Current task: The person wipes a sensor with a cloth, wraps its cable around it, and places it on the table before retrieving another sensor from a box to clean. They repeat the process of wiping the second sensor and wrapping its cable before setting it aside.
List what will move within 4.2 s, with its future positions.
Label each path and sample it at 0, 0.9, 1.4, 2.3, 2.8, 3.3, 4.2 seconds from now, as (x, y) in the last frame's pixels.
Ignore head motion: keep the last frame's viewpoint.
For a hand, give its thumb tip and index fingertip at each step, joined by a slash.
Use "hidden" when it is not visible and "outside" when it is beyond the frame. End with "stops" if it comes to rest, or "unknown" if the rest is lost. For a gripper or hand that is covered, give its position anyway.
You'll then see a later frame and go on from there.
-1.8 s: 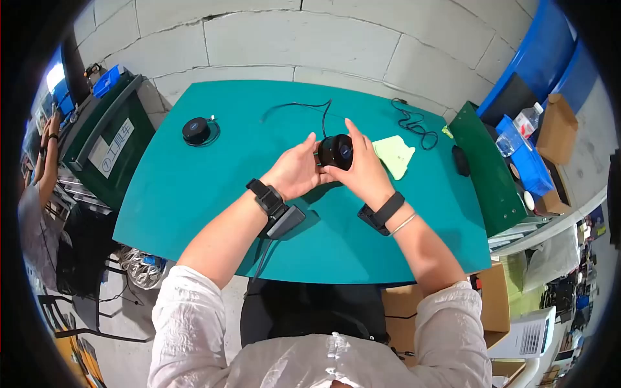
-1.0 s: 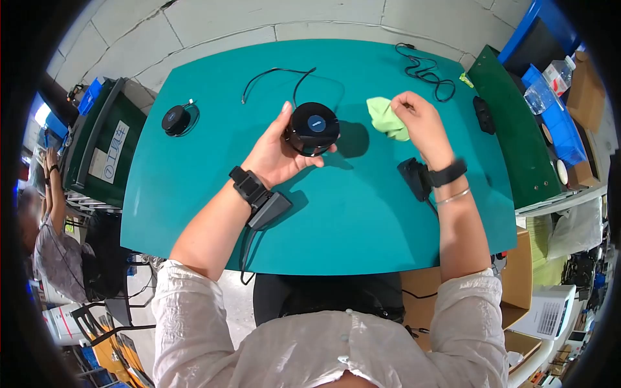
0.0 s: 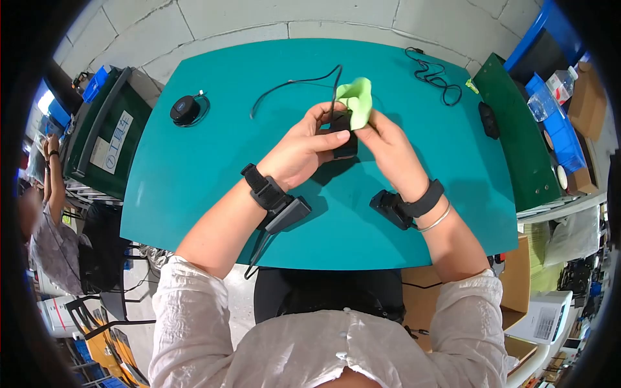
round black sensor with blue label and cable: (342, 139) (301, 122) (334, 159) (328, 96) (328, 120) (327, 110) (350, 130)
light green cloth: (356, 100) (318, 119) (356, 117) (339, 121) (347, 83) (357, 79) (362, 99)
left hand: (341, 124)/(343, 106) (297, 101)/(327, 105) (312, 117)/(358, 132) (328, 114)/(318, 95) (334, 128)/(331, 104) (313, 105)/(319, 98) (339, 132)/(338, 109)
right hand: (357, 124)/(349, 112) (355, 143)/(340, 138) (372, 125)/(367, 125) (341, 148)/(333, 123) (347, 139)/(338, 128) (369, 115)/(349, 93) (371, 102)/(355, 102)

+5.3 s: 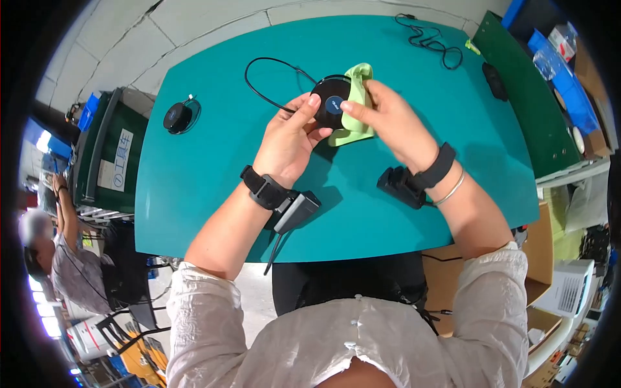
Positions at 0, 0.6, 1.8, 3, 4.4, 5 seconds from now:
round black sensor with blue label and cable: (332, 102) (323, 98) (324, 103) (316, 100) (339, 112) (342, 87)
light green cloth: (358, 100) (345, 87) (417, 63) (319, 75) (413, 77) (413, 77)
left hand: (313, 96)/(317, 98) (335, 120)/(322, 84) (322, 103)/(324, 94) (310, 94)/(316, 81) (335, 123)/(328, 97) (294, 84)/(323, 81)
right hand: (344, 100)/(348, 97) (345, 114)/(353, 76) (417, 54)/(412, 51) (349, 107)/(339, 72) (353, 95)/(341, 82) (372, 69)/(354, 84)

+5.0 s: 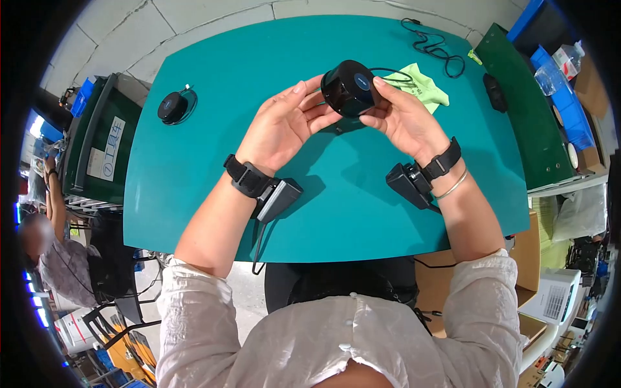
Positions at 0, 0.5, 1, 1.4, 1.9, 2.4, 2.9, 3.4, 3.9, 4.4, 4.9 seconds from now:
round black sensor with blue label and cable: (349, 88) (329, 110) (332, 116) (353, 120) (313, 92) (238, 86) (331, 97) (346, 102) (360, 83) (345, 99) (336, 104)
left hand: (301, 81)/(330, 80) (306, 87)/(335, 97) (316, 96)/(327, 89) (343, 146)/(349, 106) (290, 80)/(304, 80) (224, 77)/(243, 71) (316, 95)/(312, 71) (319, 94)/(329, 92) (338, 116)/(338, 115) (339, 123)/(332, 84) (335, 119)/(326, 76)
right hand: (381, 73)/(361, 86) (374, 82)/(356, 97) (397, 73)/(371, 78) (414, 73)/(387, 64) (476, 64)/(466, 55) (470, 71)/(457, 56) (348, 107)/(341, 86) (355, 103)/(355, 75) (368, 102)/(370, 71) (359, 115)/(363, 70) (357, 121)/(357, 87)

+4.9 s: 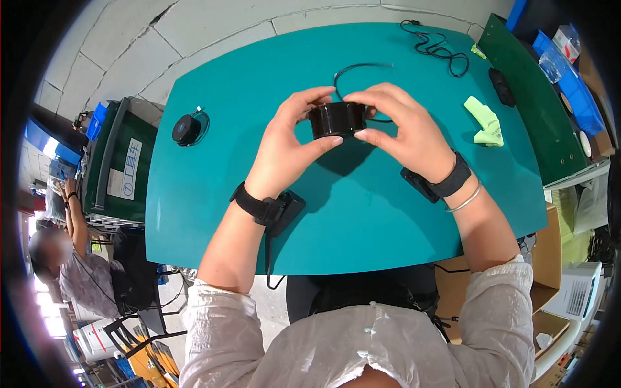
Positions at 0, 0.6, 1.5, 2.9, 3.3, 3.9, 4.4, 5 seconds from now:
round black sensor with blue label and cable: (338, 119) (322, 106) (315, 100) (351, 103) (351, 132) (358, 115) (336, 108) (336, 140)
left hand: (338, 134)/(326, 93) (320, 113)/(330, 100) (302, 100)/(326, 98) (330, 113)/(337, 94) (340, 136)/(339, 108) (348, 141)/(340, 96) (323, 114)/(337, 106) (343, 141)/(336, 121)
right hand: (360, 135)/(356, 100) (345, 132)/(347, 88) (377, 103)/(366, 85) (358, 121)/(363, 70) (359, 134)/(347, 98) (358, 136)/(353, 75) (354, 128)/(354, 76) (359, 141)/(343, 90)

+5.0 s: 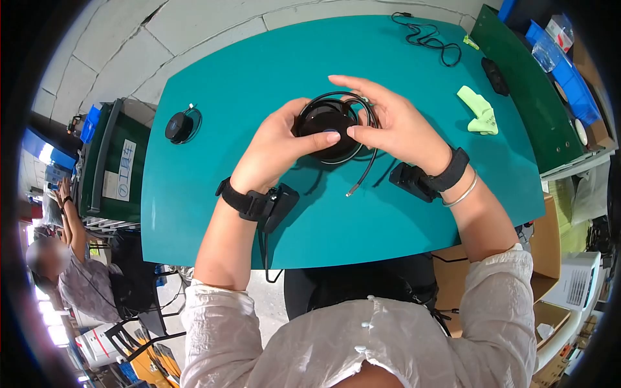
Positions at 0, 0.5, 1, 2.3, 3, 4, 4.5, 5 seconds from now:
round black sensor with blue label and cable: (328, 130) (293, 93) (338, 129) (300, 85) (317, 106) (173, 153) (173, 168) (168, 171)
left hand: (335, 130)/(327, 111) (277, 87)/(293, 82) (323, 111)/(342, 117) (303, 108)/(282, 66) (289, 91)/(319, 94) (163, 149)/(173, 135) (163, 166)/(149, 159) (323, 98)/(333, 104)
right hand: (351, 129)/(334, 79) (371, 84)/(349, 88) (396, 62)/(376, 48) (368, 88)/(349, 61) (364, 96)/(372, 104) (364, 103)/(344, 90) (416, 78)/(401, 68) (551, 241)/(550, 235)

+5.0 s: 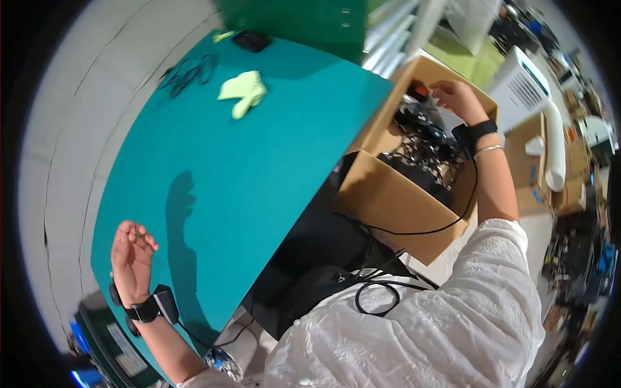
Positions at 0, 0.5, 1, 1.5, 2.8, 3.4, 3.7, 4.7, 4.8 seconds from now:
light green cloth: (244, 91) (244, 91) (244, 91) (244, 91) (230, 106) (164, 150) stops
round glossy black sensor with cable: hidden (411, 110) (405, 112) (474, 79) (132, 207) (132, 214) (128, 213) (134, 217) (137, 221)
left hand: (120, 234)/(132, 226) (143, 228)/(150, 224) (139, 234)/(146, 229) (150, 222)/(158, 214) (115, 221)/(126, 197) (141, 229)/(115, 198) (115, 225)/(118, 199) (125, 220)/(131, 206) (123, 222)/(134, 209)
right hand: (437, 92)/(432, 88) (416, 122)/(421, 109) (408, 119)/(411, 104) (472, 99)/(475, 59) (227, 96)/(222, 95) (141, 221)/(127, 191) (145, 225)/(113, 203) (155, 140)/(154, 109) (191, 107)/(188, 85)

